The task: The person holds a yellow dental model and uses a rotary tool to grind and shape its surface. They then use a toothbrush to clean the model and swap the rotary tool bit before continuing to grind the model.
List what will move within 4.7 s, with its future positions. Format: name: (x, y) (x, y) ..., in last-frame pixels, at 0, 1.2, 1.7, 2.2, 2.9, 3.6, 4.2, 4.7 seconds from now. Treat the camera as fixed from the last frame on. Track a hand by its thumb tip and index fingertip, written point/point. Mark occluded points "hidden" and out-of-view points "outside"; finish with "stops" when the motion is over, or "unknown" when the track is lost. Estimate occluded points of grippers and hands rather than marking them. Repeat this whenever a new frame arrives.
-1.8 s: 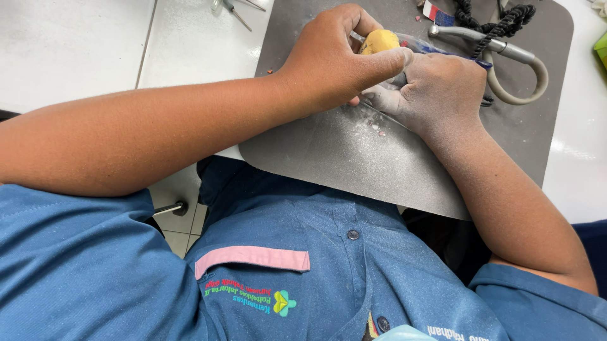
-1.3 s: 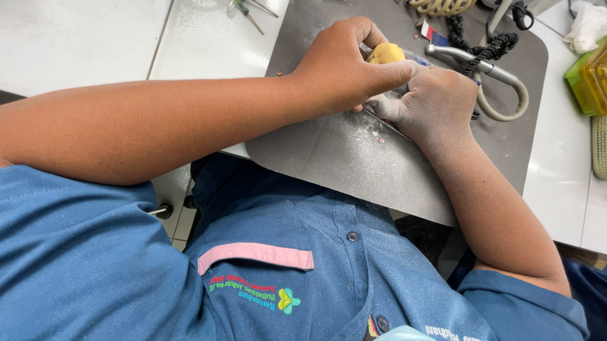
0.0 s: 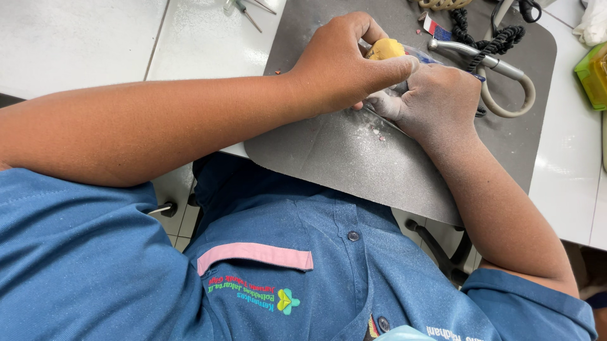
right hand: (358, 106)/(407, 92) (360, 105)/(411, 97) (361, 103)/(411, 96) (359, 105)/(396, 79) (359, 111)/(398, 80) (362, 109)/(412, 100) (360, 108)/(398, 80) (365, 106)/(407, 89)

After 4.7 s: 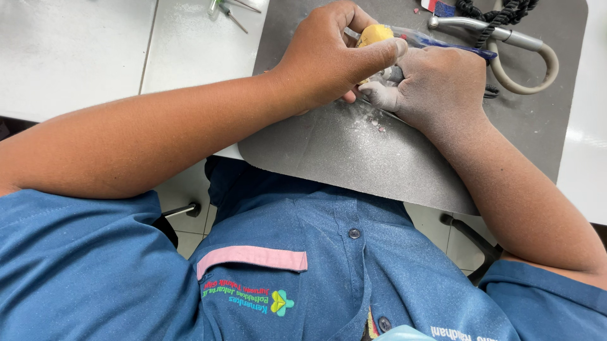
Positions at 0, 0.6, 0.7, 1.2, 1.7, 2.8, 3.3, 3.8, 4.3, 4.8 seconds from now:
yellow dental model: (375, 40) (375, 39) (375, 39) (373, 41) (373, 40) (374, 40) (375, 42) (381, 57) (401, 65) (390, 59)
gray rotary grinding tool: (396, 73) (398, 70) (399, 70) (397, 71) (393, 77) (393, 75) (394, 78) (416, 84) (447, 96) (445, 95)
left hand: (398, 48)/(372, 39) (396, 49)/(374, 38) (397, 50)/(375, 37) (396, 48)/(374, 38) (397, 47)/(372, 39) (398, 52)/(373, 35) (397, 46)/(374, 35) (386, 46)/(395, 33) (374, 61)/(434, 35) (366, 42)/(423, 12)
right hand: (359, 94)/(403, 70) (355, 98)/(387, 60) (352, 99)/(387, 61) (354, 98)/(389, 60) (359, 93)/(405, 81) (355, 98)/(395, 74) (362, 90)/(407, 85) (379, 92)/(426, 96) (392, 121)/(450, 102) (401, 99)/(447, 97)

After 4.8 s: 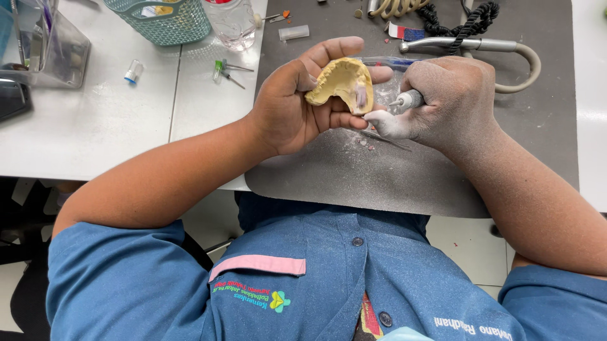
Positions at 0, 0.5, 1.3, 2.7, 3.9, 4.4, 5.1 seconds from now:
yellow dental model: (342, 83) (350, 68) (358, 82) (351, 96) (348, 99) stops
gray rotary grinding tool: (410, 99) (408, 93) (430, 78) (396, 83) (387, 87) stops
left hand: (316, 76)/(362, 41) (319, 77)/(352, 27) (369, 125)/(380, 48) (356, 136)/(364, 72) (350, 133)/(355, 75) (349, 131)/(353, 75) (348, 129)/(348, 80)
right hand: (372, 111)/(413, 101) (375, 93)/(389, 78) (399, 79)/(416, 81) (361, 118)/(406, 85) (359, 125)/(405, 92) (356, 128)/(408, 95) (356, 133)/(407, 99)

